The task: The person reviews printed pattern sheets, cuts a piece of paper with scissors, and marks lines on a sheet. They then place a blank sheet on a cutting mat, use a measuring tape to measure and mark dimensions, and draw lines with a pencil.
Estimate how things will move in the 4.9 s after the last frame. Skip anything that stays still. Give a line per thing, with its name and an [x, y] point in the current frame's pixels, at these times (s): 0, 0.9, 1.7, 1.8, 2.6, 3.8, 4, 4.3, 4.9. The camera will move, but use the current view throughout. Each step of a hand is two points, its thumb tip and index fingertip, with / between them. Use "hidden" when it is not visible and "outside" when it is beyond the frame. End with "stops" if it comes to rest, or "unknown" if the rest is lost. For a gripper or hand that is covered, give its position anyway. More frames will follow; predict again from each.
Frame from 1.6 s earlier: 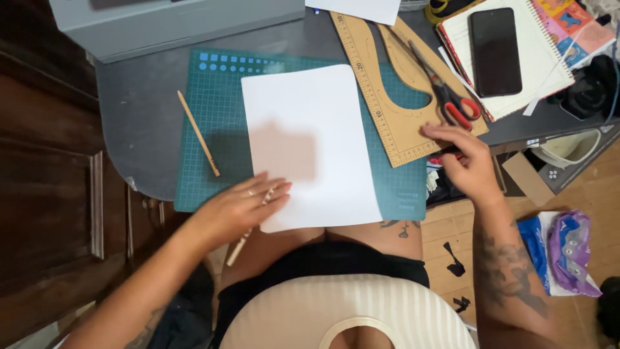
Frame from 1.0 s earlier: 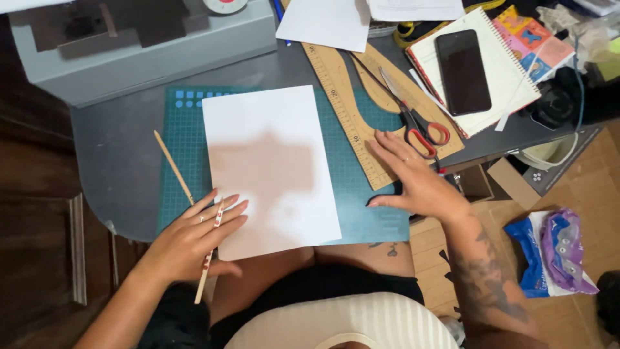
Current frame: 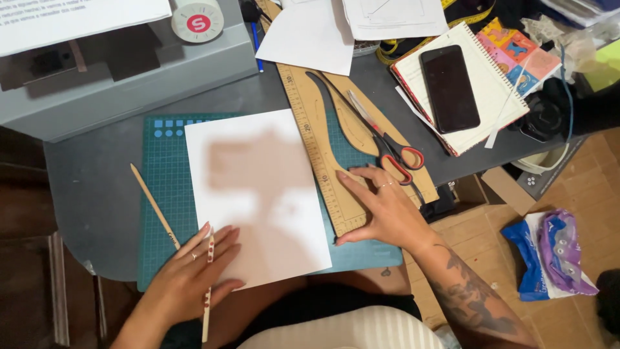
blank white paper sheet: [257, 199] [258, 213] [255, 218] [256, 218] [245, 224] [251, 215] [251, 212] [252, 210] [254, 218]
white pencil with red pattern: [208, 286] [210, 322] [208, 330] [206, 323] [194, 268] [238, 203] [237, 208] [239, 206] [146, 229]
wooden pattern-making ruler: [331, 145] [334, 148] [332, 150] [333, 151] [316, 147] [327, 138] [327, 145] [348, 139] [371, 164]
printed pattern sheets with diagrams: [393, 15] [393, 15] [393, 15] [393, 15] [370, 44] [369, 64] stops
left hand: [243, 281]/[238, 247] [222, 297]/[242, 277] [235, 316]/[241, 282] [242, 326]/[238, 280] [208, 260]/[209, 236] [268, 205]/[249, 161] [268, 207]/[247, 167] [269, 206]/[247, 167] [168, 199]/[162, 186]
right hand: [339, 246]/[340, 174] [335, 253]/[339, 186] [339, 242]/[347, 174] [342, 241]/[347, 176] [339, 113]/[329, 88] [336, 237]/[331, 180] [348, 240]/[340, 186] [375, 202]/[373, 165] [455, 129]/[446, 130]

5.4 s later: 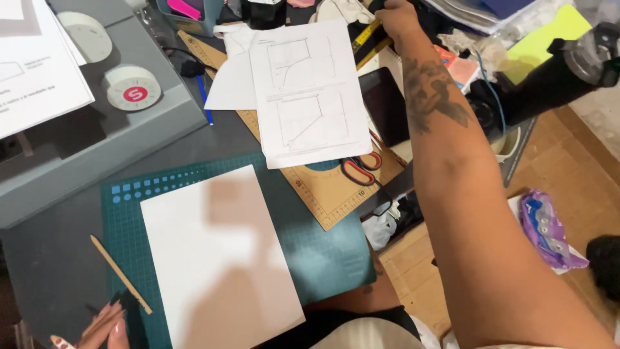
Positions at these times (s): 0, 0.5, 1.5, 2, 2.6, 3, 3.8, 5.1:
white pencil with red pattern: [62, 342] [137, 348] [105, 297] outside [204, 285] [159, 326] [210, 275] [209, 275]
yellow measuring tape: [370, 41] [352, 54] [366, 137] [277, 196] [297, 198] [304, 244] [343, 176] [327, 173]
left hand: [119, 338]/[125, 302] [161, 297]/[164, 289] [193, 257]/[185, 248] [106, 333]/[121, 293] [235, 260]/[227, 265] [202, 272]/[193, 273] [217, 255]/[230, 238] [215, 247]/[225, 238]
right hand: [376, 12]/[386, 10] [396, 43]/[401, 16] [547, 58]/[542, 41] unknown

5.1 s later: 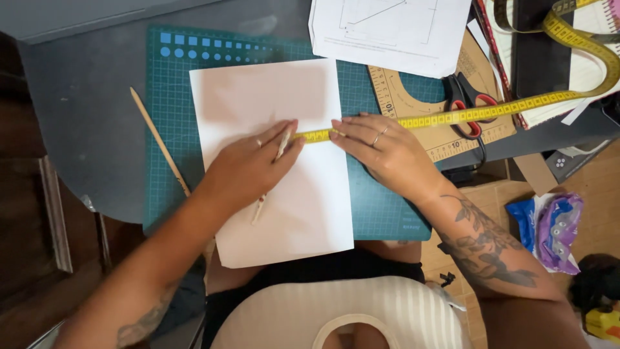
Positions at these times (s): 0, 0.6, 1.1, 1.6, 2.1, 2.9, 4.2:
white pencil with red pattern: [272, 174] [270, 169] [285, 147] [282, 145] [287, 144] [284, 134] [261, 120]
yellow measuring tape: [513, 107] [511, 126] [502, 135] [489, 131] [480, 127] [484, 128] [480, 124]
left hand: [286, 147]/[298, 140] [287, 146]/[302, 136] [301, 127]/[316, 119] [298, 130]/[313, 118] [300, 130]/[316, 117] [295, 116]/[309, 99] [298, 100]/[296, 73]
right hand: [346, 143]/[333, 138] [307, 192]/[308, 149] [349, 119]/[339, 109] [341, 138]/[332, 126] [344, 135]/[330, 111] [339, 123]/[331, 83] [342, 122]/[315, 88]

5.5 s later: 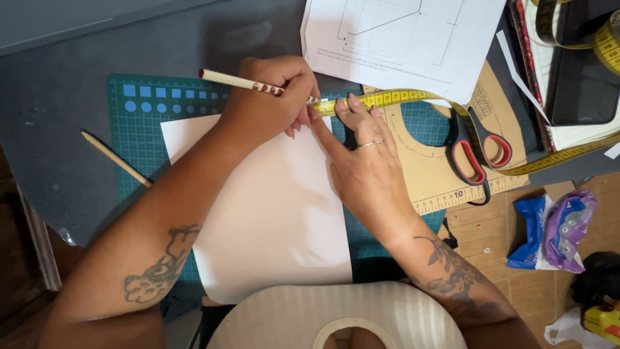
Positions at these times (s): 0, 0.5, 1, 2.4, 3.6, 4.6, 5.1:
blank white paper sheet: [262, 202] [262, 202] [262, 202] [274, 212] [267, 210] stops
white pencil with red pattern: [260, 87] [259, 87] [238, 76] [219, 256] outside [86, 133] [95, 131]
yellow measuring tape: [509, 171] [509, 171] [509, 172] [345, 141] [289, 113] [279, 111] [279, 110]
left hand: [300, 84]/[311, 104] [302, 83]/[311, 104] [285, 67]/[305, 79] [240, 228]/[233, 208] outside/[56, 115] [120, 121]/[144, 137] [131, 123]/[150, 141]
right hand: [347, 144]/[314, 116] [348, 143]/[312, 115] [347, 145]/[312, 114] [196, 179]/[171, 177] [181, 163]/[156, 119] [178, 161]/[153, 116] [178, 161]/[152, 116]

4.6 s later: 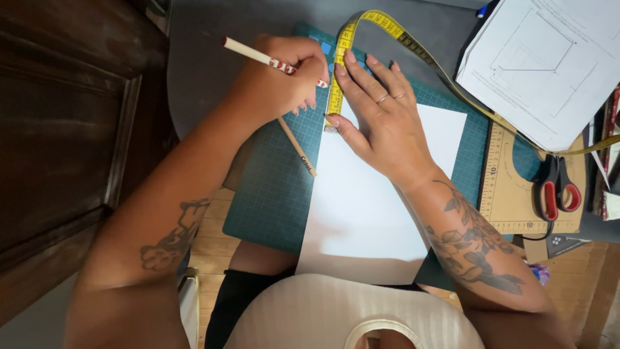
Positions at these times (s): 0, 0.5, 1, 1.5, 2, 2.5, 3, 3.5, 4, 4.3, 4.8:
blank white paper sheet: [378, 186] [378, 186] [378, 186] [378, 186] [378, 186] [378, 186] [378, 186] [414, 181] [459, 196] [459, 196] [427, 183]
white pencil with red pattern: [275, 64] [279, 64] [277, 62] [270, 58] [265, 56] [235, 53] [232, 68] [340, 237] [348, 237] [362, 252] [325, 223]
yellow measuring tape: [475, 105] [474, 104] [473, 104] [476, 106] [512, 116] [579, 152] [574, 156] [566, 154] [619, 165] [607, 166] [562, 153]
left hand: [313, 64]/[322, 86] [315, 70]/[321, 92] [315, 67]/[321, 89] [310, 64]/[320, 85] [305, 61]/[320, 74] [278, 34]/[304, 39] [261, 25]/[286, 6] [366, 227]/[384, 193] [380, 217]/[390, 190] [407, 244]/[398, 218] [350, 201]/[358, 185]
right hand: [330, 119]/[338, 71] [329, 119]/[337, 71] [327, 118]/[336, 70] [328, 119]/[338, 71] [340, 114]/[334, 81] [418, 159]/[411, 122] [423, 209]/[426, 182] [429, 176]/[435, 146] [438, 262]/[467, 190] [472, 330]/[488, 223] [382, 262]/[390, 239]

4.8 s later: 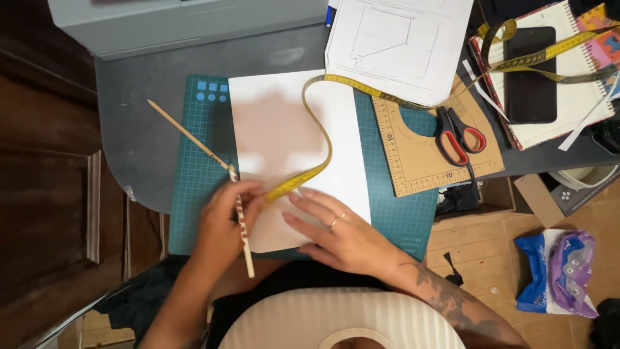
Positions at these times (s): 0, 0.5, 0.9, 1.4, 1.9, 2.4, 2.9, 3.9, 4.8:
blank white paper sheet: [300, 161] [292, 120] [292, 136] stops
white pencil with red pattern: [241, 221] [235, 212] [235, 232] [236, 266] [244, 262] [236, 264] [249, 257] [247, 256] [235, 251]
yellow measuring tape: [407, 104] [389, 100] [341, 93] [324, 101] [324, 104] [322, 104] [324, 101] [329, 100] [330, 100]
left hand: [262, 198]/[260, 182] [263, 183]/[263, 180] [254, 208]/[252, 209] [249, 242]/[251, 242] [270, 249]/[254, 237] [250, 240]/[251, 239] [255, 235]/[257, 234] [249, 239]/[253, 234] [250, 228]/[243, 227]
right hand: [298, 241]/[286, 216] [292, 212]/[291, 197] [290, 216]/[285, 214] [288, 219]/[284, 219] [277, 228]/[265, 217] [263, 222]/[251, 216] [265, 222]/[257, 213] [266, 222]/[253, 216] [267, 227]/[254, 218]

